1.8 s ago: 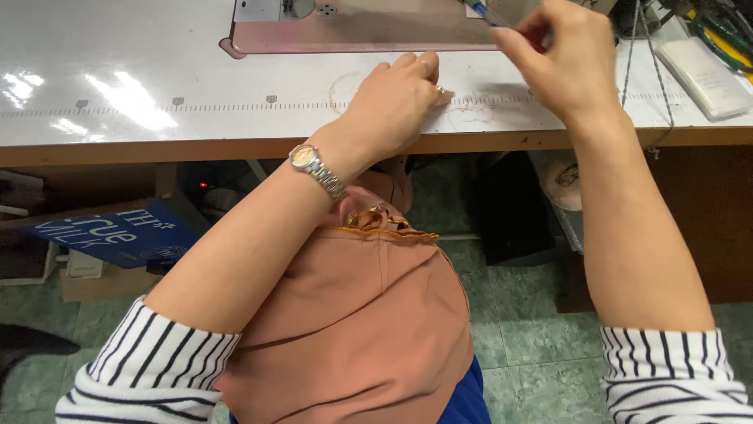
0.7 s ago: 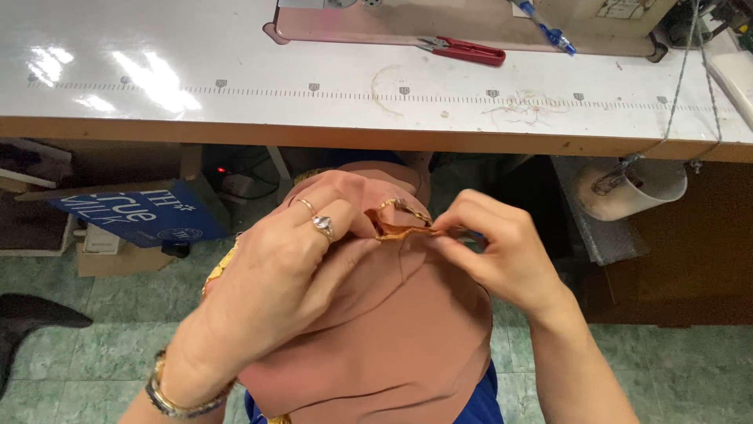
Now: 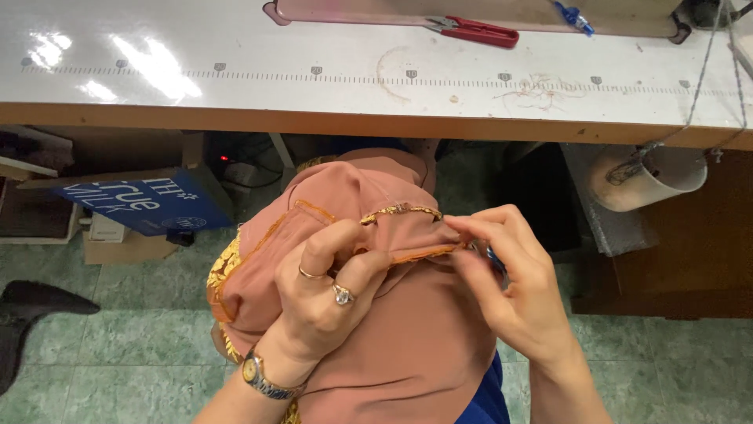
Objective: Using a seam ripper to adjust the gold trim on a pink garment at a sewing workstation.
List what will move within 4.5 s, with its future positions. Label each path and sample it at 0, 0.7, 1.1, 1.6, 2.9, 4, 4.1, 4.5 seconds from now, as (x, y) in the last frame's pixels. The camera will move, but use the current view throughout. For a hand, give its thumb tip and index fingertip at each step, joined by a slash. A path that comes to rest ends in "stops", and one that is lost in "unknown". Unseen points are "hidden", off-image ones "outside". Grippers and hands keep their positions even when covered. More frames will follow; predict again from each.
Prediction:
pink garment with gold trim: (376, 306) (365, 307) (371, 314) (376, 312) (378, 309) (382, 294) stops
blue seam ripper: (492, 257) (452, 290) (449, 286) (455, 255) (446, 256) (604, 102) (605, 88) (584, 107)
left hand: (369, 241)/(383, 254) (376, 260)/(382, 271) (379, 263)/(384, 274) (380, 259)/(382, 270) (385, 256)/(376, 269) (370, 230)/(365, 255) (394, 229)/(370, 246) (385, 226)/(374, 241)
right hand: (459, 249)/(448, 222) (413, 278)/(402, 253) (409, 272)/(395, 248) (405, 256)/(390, 232) (393, 265)/(386, 260) (553, 98)/(567, 107) (557, 88)/(562, 89) (544, 105)/(538, 105)

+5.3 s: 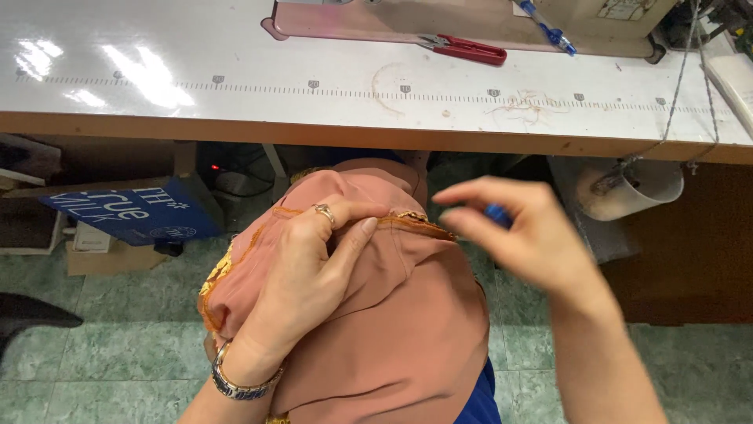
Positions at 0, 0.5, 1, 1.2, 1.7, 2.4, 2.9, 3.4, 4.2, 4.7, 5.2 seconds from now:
blue seam ripper: (495, 214) (460, 217) (449, 279) (449, 278) (448, 259) (464, 232) (515, 212) (459, 252) (577, 128) (603, 89) (628, 91)
left hand: (370, 221)/(388, 210) (375, 231)/(385, 250) (373, 231)/(387, 247) (374, 232)/(383, 248) (373, 232)/(376, 253) (374, 230)/(378, 249) (371, 227)/(372, 254) (374, 231)/(377, 256) (342, 212)/(341, 231) (363, 214)/(372, 221) (365, 215)/(373, 229)
right hand: (448, 219)/(437, 202) (443, 216)/(417, 201) (412, 260)/(397, 234) (412, 258)/(394, 236) (412, 242)/(405, 228) (431, 225)/(441, 239) (480, 193)/(483, 211) (415, 246)/(412, 239) (530, 120)/(543, 129) (583, 84)/(575, 82) (588, 97)/(590, 99)

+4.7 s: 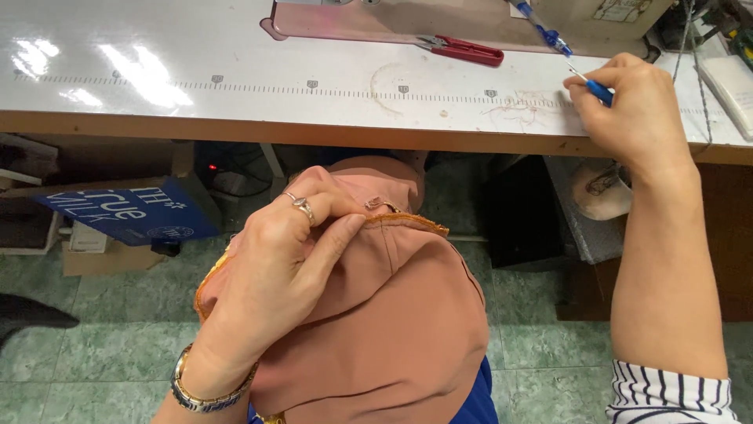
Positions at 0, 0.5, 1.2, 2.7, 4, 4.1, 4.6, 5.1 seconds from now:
blue seam ripper: (597, 90) (621, 92) (455, 236) (437, 277) (445, 248) (453, 245) (485, 229) (469, 245)
left hand: (361, 212)/(370, 220) (363, 213)/(370, 228) (383, 264)/(380, 235) (382, 236)/(357, 256) (383, 246)/(359, 261) (380, 247)/(357, 265) stops
right hand: (577, 85)/(569, 83) (582, 97)/(584, 100) (420, 244)/(408, 234) (399, 259)/(384, 230) (401, 244)/(409, 252) (412, 242)/(420, 249) (435, 228)/(426, 220) (420, 251)/(423, 249)

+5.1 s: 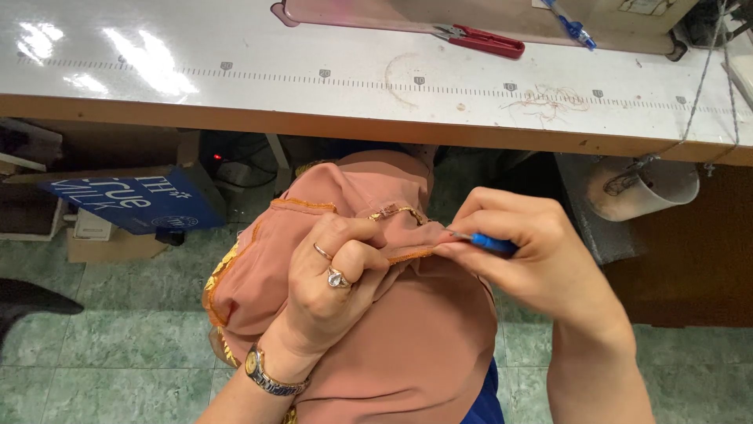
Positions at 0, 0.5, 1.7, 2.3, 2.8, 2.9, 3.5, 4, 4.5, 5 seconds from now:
blue seam ripper: (489, 244) (455, 236) (476, 227) (485, 203) (612, 127) (610, 138) (652, 111) (459, 278) stops
left hand: (393, 246)/(374, 266) (401, 247)/(365, 265) (395, 244)/(379, 258) (363, 229)/(355, 256) (383, 233)/(375, 253) (380, 233)/(378, 250) (393, 245)/(369, 255) stops
right hand: (437, 248)/(441, 246) (433, 232)/(433, 235) (425, 242)/(427, 243) (474, 198)/(464, 196) (579, 116)/(588, 113) (586, 124)/(582, 117) (606, 109)/(607, 104) (418, 258)/(401, 229) stops

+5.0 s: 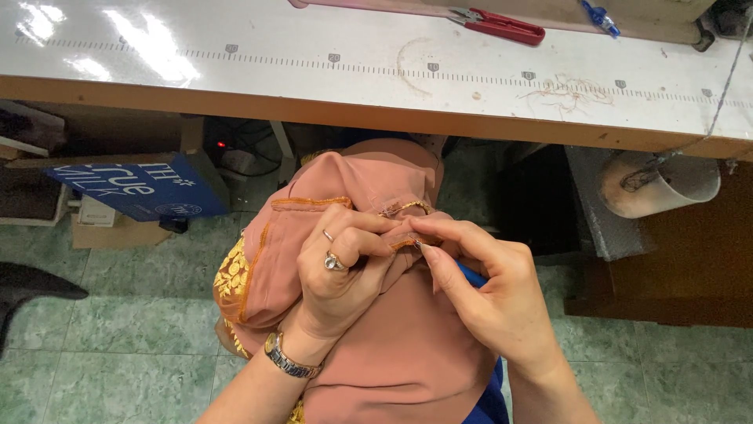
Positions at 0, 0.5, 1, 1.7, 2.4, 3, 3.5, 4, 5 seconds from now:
blue seam ripper: (468, 273) (467, 272) (464, 272) (457, 277) (470, 217) (465, 282) (463, 280) (461, 279) (452, 279)
left hand: (408, 236)/(384, 250) (406, 236)/(383, 251) (403, 233)/(381, 252) (399, 232)/(381, 256) (402, 238)/(392, 266) (406, 242)/(383, 265) stops
right hand: (429, 252)/(412, 224) (429, 248)/(413, 224) (425, 248)/(409, 224) (421, 244)/(407, 221) (479, 199)/(447, 201) (426, 255)/(413, 231) (426, 254)/(413, 231) (424, 253)/(413, 232) (417, 251)/(412, 230)

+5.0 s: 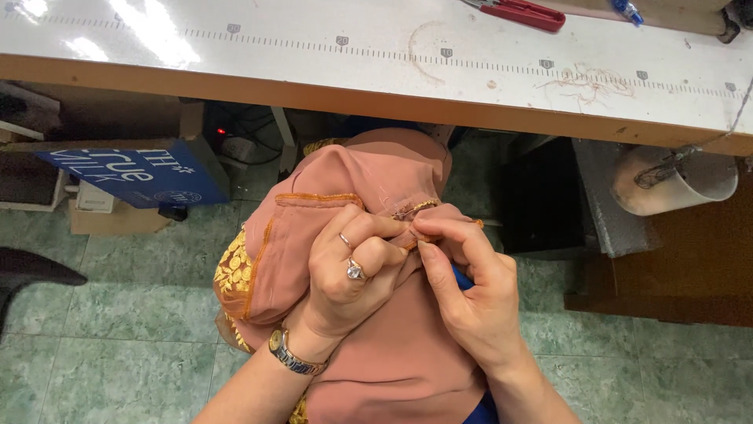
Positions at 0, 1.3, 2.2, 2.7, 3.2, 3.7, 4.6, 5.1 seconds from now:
pink garment with gold trim: (384, 312) (382, 312) (382, 313) (383, 311) (383, 313) (386, 309) (395, 301) (398, 301)
blue seam ripper: (461, 278) (470, 282) (465, 280) (497, 249) (534, 212) (575, 199) (684, 62) (723, 79)
right hand: (425, 248)/(420, 226) (434, 254)/(419, 225) (429, 249)/(415, 227) (474, 218)/(455, 220) (497, 193)/(501, 208) (515, 183)/(511, 175) (655, 68)/(638, 69) (687, 66)/(671, 66)

